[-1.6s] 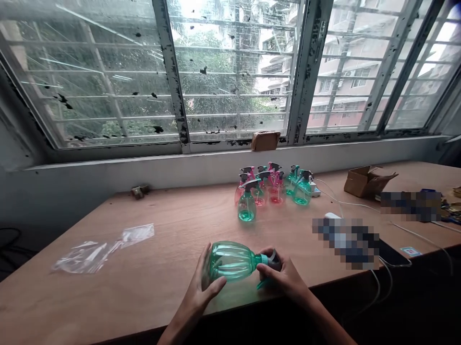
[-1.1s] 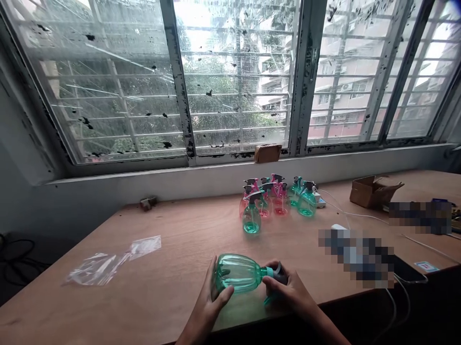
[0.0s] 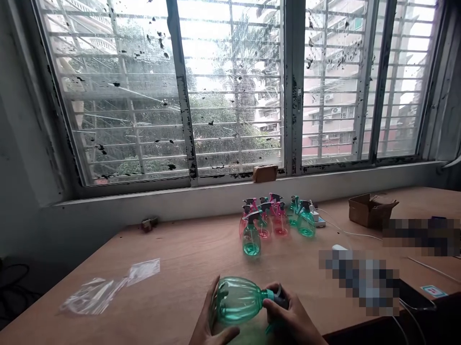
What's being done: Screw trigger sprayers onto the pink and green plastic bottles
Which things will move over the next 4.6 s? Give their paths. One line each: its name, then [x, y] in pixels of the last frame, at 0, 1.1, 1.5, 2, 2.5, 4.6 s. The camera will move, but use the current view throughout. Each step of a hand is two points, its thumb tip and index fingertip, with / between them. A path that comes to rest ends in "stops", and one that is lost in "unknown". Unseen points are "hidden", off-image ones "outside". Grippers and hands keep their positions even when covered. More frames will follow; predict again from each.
left hand: [234, 326]/[220, 277] [226, 308]/[223, 283] [224, 303]/[225, 285] [223, 310]/[220, 281] [227, 317]/[220, 281] [227, 312]/[218, 280]

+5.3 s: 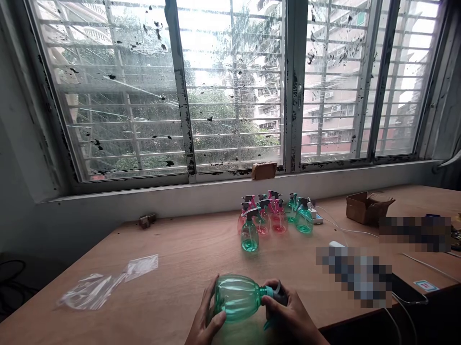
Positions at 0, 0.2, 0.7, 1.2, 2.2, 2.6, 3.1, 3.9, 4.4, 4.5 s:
left hand: [220, 307]/[219, 277] [220, 301]/[218, 275] [222, 306]/[218, 276] [226, 305]/[223, 279] [226, 305]/[225, 277] [224, 313]/[221, 276] [227, 311]/[216, 277] [227, 307]/[218, 278] stops

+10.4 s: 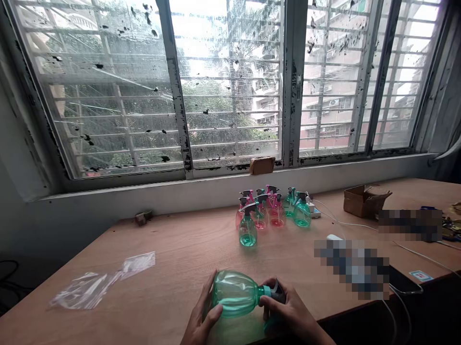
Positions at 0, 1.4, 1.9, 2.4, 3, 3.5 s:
left hand: [218, 300]/[216, 273] [215, 298]/[218, 275] [222, 309]/[217, 272] [219, 301]/[221, 274] stops

